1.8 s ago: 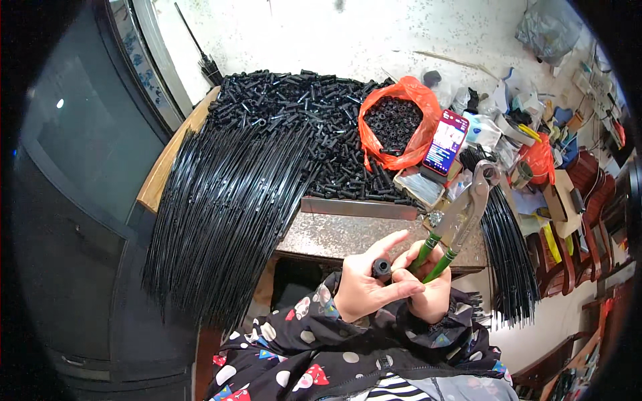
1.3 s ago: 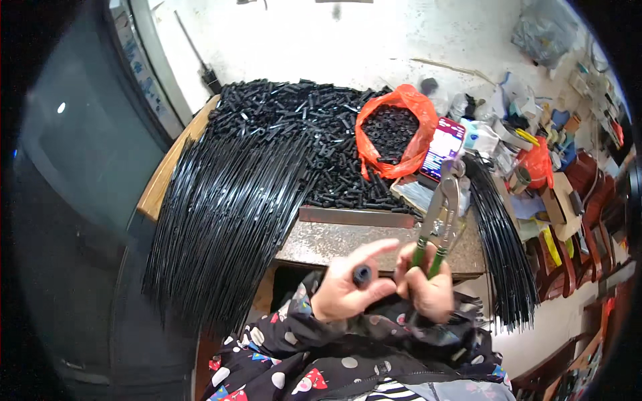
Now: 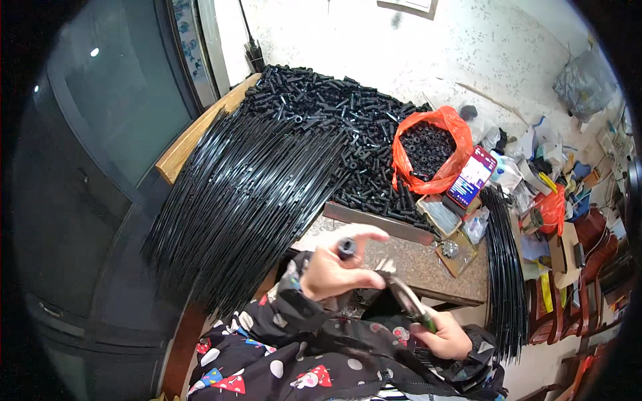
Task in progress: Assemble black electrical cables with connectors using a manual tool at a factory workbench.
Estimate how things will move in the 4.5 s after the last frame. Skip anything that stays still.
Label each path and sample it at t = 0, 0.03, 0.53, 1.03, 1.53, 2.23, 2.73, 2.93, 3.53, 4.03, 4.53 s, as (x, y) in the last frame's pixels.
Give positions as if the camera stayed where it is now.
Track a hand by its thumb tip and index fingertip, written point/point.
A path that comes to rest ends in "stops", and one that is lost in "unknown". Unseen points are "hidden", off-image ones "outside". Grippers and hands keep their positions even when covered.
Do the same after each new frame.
green-handled pincers: (404, 296) (399, 299) (403, 308) (398, 302) (395, 308) (391, 308) (415, 257) (424, 251) (433, 264) stops
black rod bundle with end connector: (346, 249) (358, 258) (366, 269) (361, 261) (356, 267) (355, 263) (355, 261) (362, 249) (512, 250) (503, 267) (509, 275)
left hand: (394, 294)/(393, 249) (400, 298)/(400, 254) (407, 295)/(403, 270) (405, 282)/(394, 259) (405, 291)/(396, 269) (401, 286)/(395, 271) (392, 278)/(396, 270) (392, 272)/(393, 250) (373, 184)/(368, 142) (322, 304)/(326, 295) (267, 215)/(263, 209)
right hand: (417, 339)/(408, 317) (413, 338)/(404, 319) (418, 353)/(398, 327) (408, 349)/(400, 314) (402, 343)/(400, 309) (397, 340)/(395, 308) (420, 288)/(433, 279) (426, 283)/(440, 271) (512, 281)/(520, 257) (521, 298)/(529, 288) (524, 303)/(530, 294)

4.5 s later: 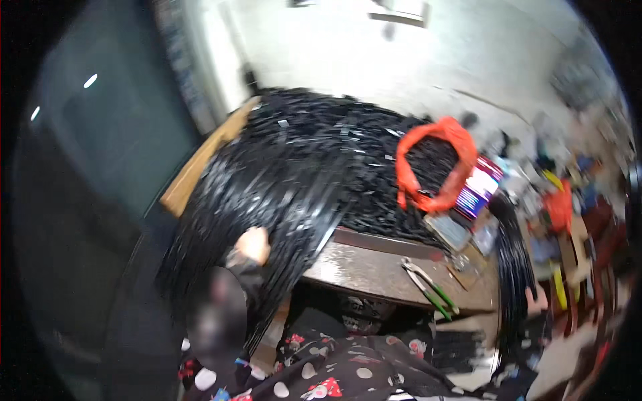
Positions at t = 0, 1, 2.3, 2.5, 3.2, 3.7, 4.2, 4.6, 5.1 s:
bundle of thin black rods: hidden (232, 145) (394, 207) (386, 210) (411, 248) (400, 235) (411, 259) (397, 263) (389, 268)
left hand: (273, 254)/(268, 248) (242, 191)/(241, 198) (413, 242)/(422, 242) (404, 244)/(411, 254) (364, 239)/(379, 248) (395, 228)/(407, 233) (422, 298)/(429, 289) (398, 303)/(404, 290) (380, 314)/(400, 309)
right hand: (532, 301)/(538, 291) (438, 295)/(436, 280) (405, 305)/(391, 304) (406, 300)/(394, 303) (419, 279)/(408, 283) (400, 270)/(405, 253) (439, 262)/(407, 265) (432, 213)/(428, 201) (422, 249)/(404, 256)

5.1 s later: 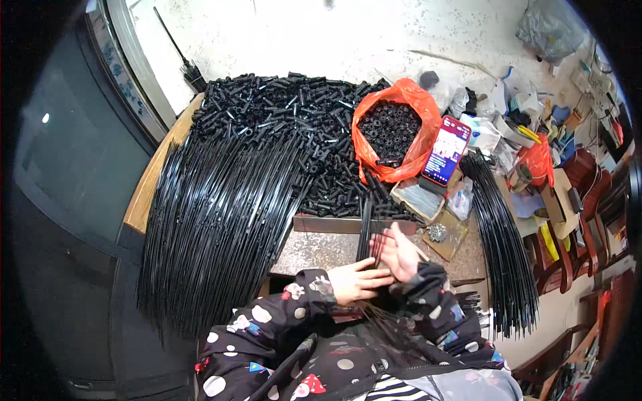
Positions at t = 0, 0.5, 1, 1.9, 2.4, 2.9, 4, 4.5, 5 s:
bundle of thin black rods: (367, 256) (363, 245) (374, 241) (387, 222) (368, 255) (365, 276) (366, 294) (357, 269) (354, 286)
thin metal wire: hidden hidden hidden hidden (403, 251) (403, 273) (341, 364) (368, 315) (371, 358)
left hand: (363, 305)/(384, 299) (378, 299)/(400, 282) (385, 301)/(398, 283) (398, 289)/(412, 275) (394, 271)/(400, 260) (399, 293)/(406, 277) (381, 304)/(385, 260) (363, 322)/(369, 279) (365, 315)/(370, 272)
right hand: (403, 232)/(383, 241) (379, 304)/(366, 294) (387, 300)/(377, 285) (429, 206)/(432, 204) (423, 282)/(415, 266) (426, 302)/(416, 286) (386, 379)/(362, 372) (426, 216)/(428, 213) (383, 239)/(374, 233)

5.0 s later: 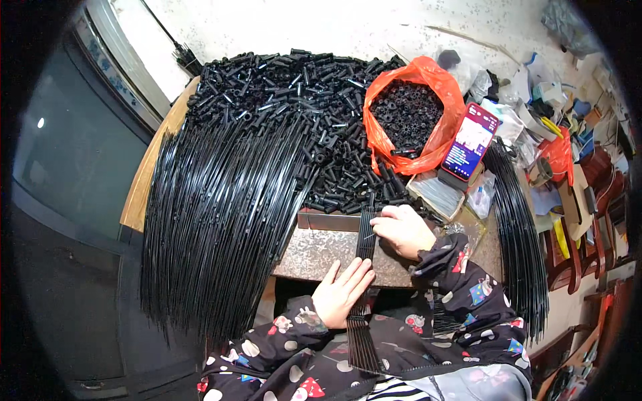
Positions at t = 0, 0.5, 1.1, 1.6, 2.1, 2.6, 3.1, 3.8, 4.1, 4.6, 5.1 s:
thin metal wire: (371, 216) (369, 237) (382, 216) (377, 215) (375, 214) (371, 213) hidden hidden hidden hidden hidden
right hand: (393, 247)/(384, 239) (391, 248)/(385, 242) (404, 232)/(396, 225) (399, 232)/(391, 225) (398, 228)/(390, 224) (389, 229)/(388, 224) (415, 232)/(416, 225) (416, 231)/(405, 223) (412, 234)/(401, 227) (402, 221)/(404, 216) (446, 215)/(449, 212)

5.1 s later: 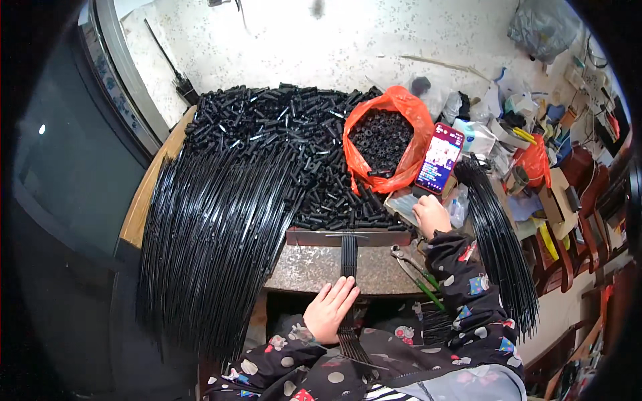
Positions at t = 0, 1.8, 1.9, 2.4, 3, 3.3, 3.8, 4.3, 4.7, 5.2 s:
bundle of thin black rods: (348, 301) (345, 299) (343, 319) (435, 373) (410, 274) (413, 289) (358, 315) (378, 286) (379, 273) (374, 313)
left hand: (357, 336)/(361, 298) (364, 347)/(360, 304) (362, 348)/(361, 305) (378, 351)/(390, 335) (350, 307)/(386, 303) (383, 367)/(382, 324) (354, 363)/(408, 329) (360, 114)/(351, 106) (351, 124)/(344, 118) (340, 140)/(341, 130)
right hand: (418, 224)/(421, 222) (372, 314)/(351, 281) (366, 359)/(344, 343) outside (469, 253)/(448, 248) (424, 296)/(406, 288) (377, 285)/(368, 284) (382, 289)/(379, 289) (375, 276)/(370, 276) (388, 286)/(381, 287)

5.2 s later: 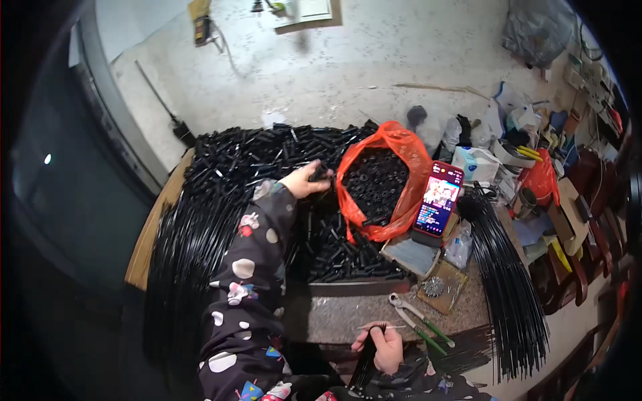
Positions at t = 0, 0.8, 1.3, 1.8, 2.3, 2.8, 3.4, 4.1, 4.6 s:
bundle of thin black rods: (365, 363) outside (352, 388) (350, 393) outside stops
long black plastic connector: (320, 173) (320, 337) (321, 332) (321, 326) (297, 330) (302, 350) (305, 362) (300, 357) (304, 354)
black plastic notched connector: hidden hidden (323, 253) (317, 285) (308, 326) (330, 349) stops
thin metal wire: (382, 327) (372, 330) (366, 331) (367, 334) (356, 350) (350, 352) (346, 348) (344, 350) (339, 353)
left hand: (330, 191)/(331, 179) (336, 347)/(334, 335) (336, 267)/(322, 263) (335, 331)/(330, 323) (322, 334)/(327, 335) (331, 364)/(337, 354) (339, 369)/(338, 355) (335, 369)/(335, 356) (331, 370)/(333, 361)
right hand: (380, 338)/(373, 338) (372, 356)/(367, 352) (367, 347)/(363, 344) (371, 346)/(368, 343) (353, 364)/(352, 360) (350, 364)/(357, 356) (347, 362)/(353, 355) (344, 366)/(347, 362) (344, 368)/(333, 364)

